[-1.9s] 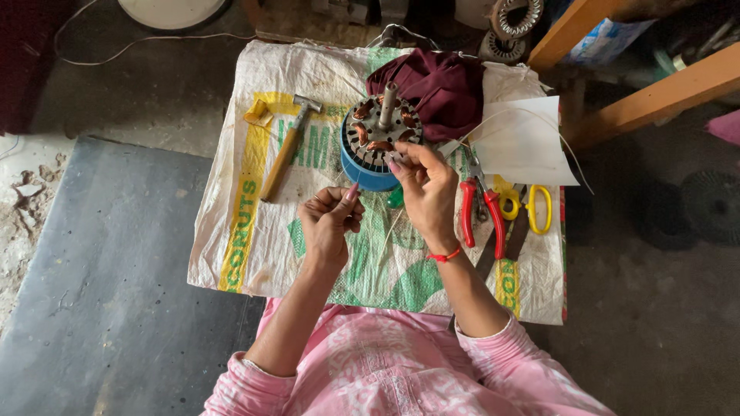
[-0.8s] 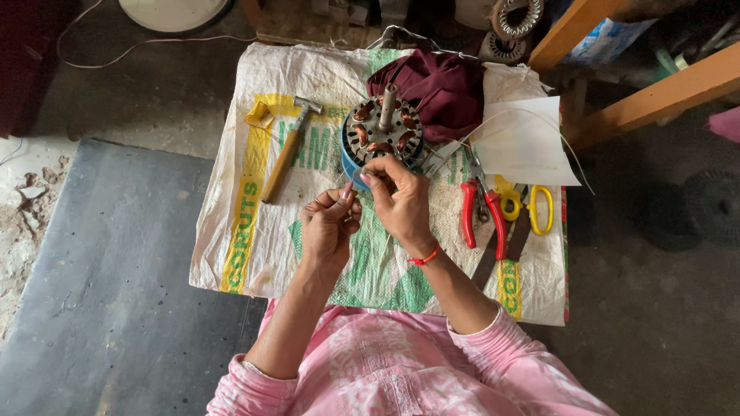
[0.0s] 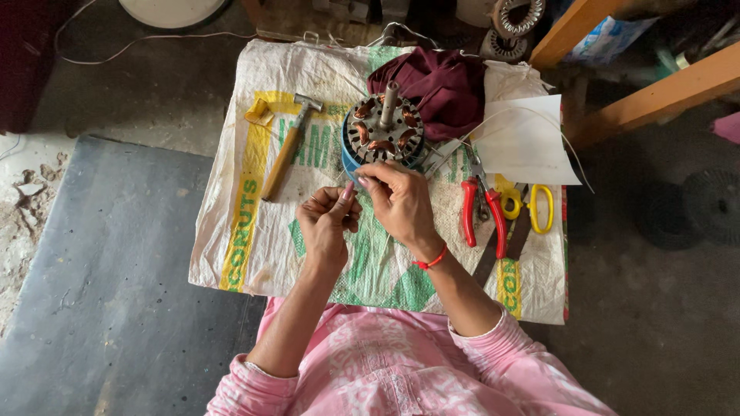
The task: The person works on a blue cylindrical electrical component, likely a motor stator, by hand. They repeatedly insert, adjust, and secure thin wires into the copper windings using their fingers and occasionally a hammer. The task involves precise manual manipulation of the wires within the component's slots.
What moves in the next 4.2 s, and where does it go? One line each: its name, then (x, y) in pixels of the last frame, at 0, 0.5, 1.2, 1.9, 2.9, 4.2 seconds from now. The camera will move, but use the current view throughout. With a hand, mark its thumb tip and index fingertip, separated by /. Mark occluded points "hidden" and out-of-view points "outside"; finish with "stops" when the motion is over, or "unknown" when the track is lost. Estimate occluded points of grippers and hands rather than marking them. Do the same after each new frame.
right hand: (366, 175)/(359, 169) (367, 176)/(361, 169) (381, 173)/(384, 175) (366, 185)/(371, 183) (366, 177)/(372, 182) (372, 160)/(376, 164)

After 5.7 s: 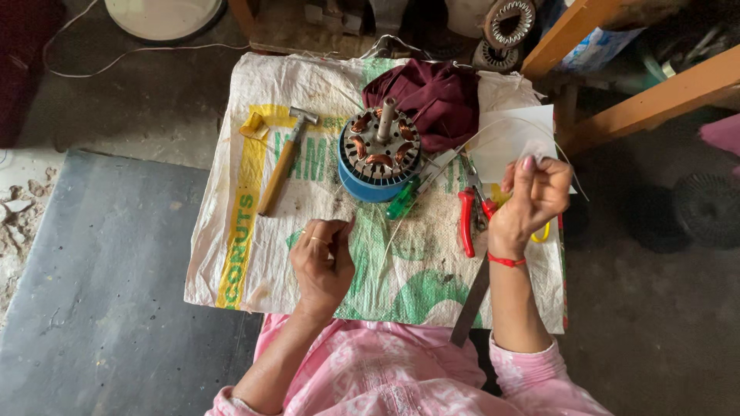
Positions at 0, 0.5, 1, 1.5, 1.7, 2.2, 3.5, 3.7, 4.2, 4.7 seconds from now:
motor stator with copper windings on blue cylindrical base: (378, 151) (378, 151) (380, 151) (377, 150) (379, 159) (377, 166) stops
left hand: (342, 229)/(342, 232) (354, 200)/(346, 185) (371, 202)/(343, 164) (373, 188)/(352, 145) (356, 191)/(347, 143) (337, 170)/(359, 140) (330, 180)/(322, 176) (337, 192)/(324, 174) (350, 184)/(346, 175) (334, 173)/(332, 175)
right hand: (522, 158)/(526, 167) (436, 172)/(435, 178) stops

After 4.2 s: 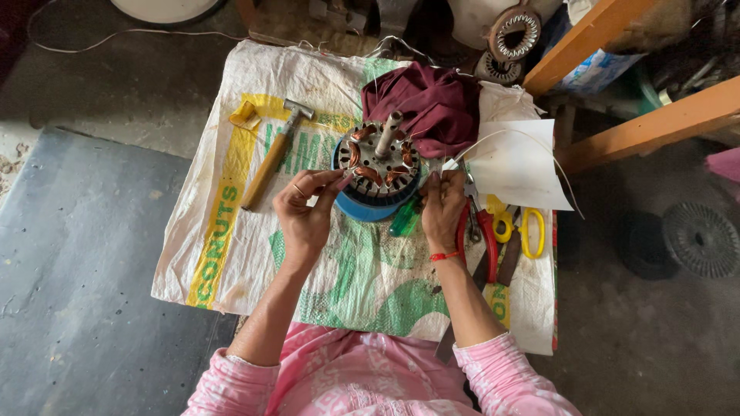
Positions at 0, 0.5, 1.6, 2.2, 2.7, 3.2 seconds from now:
left hand: (343, 183)/(341, 173) (328, 170)/(325, 172) (285, 167)/(287, 170) (360, 187)/(358, 153) (362, 192)/(371, 148) (367, 204)/(379, 163)

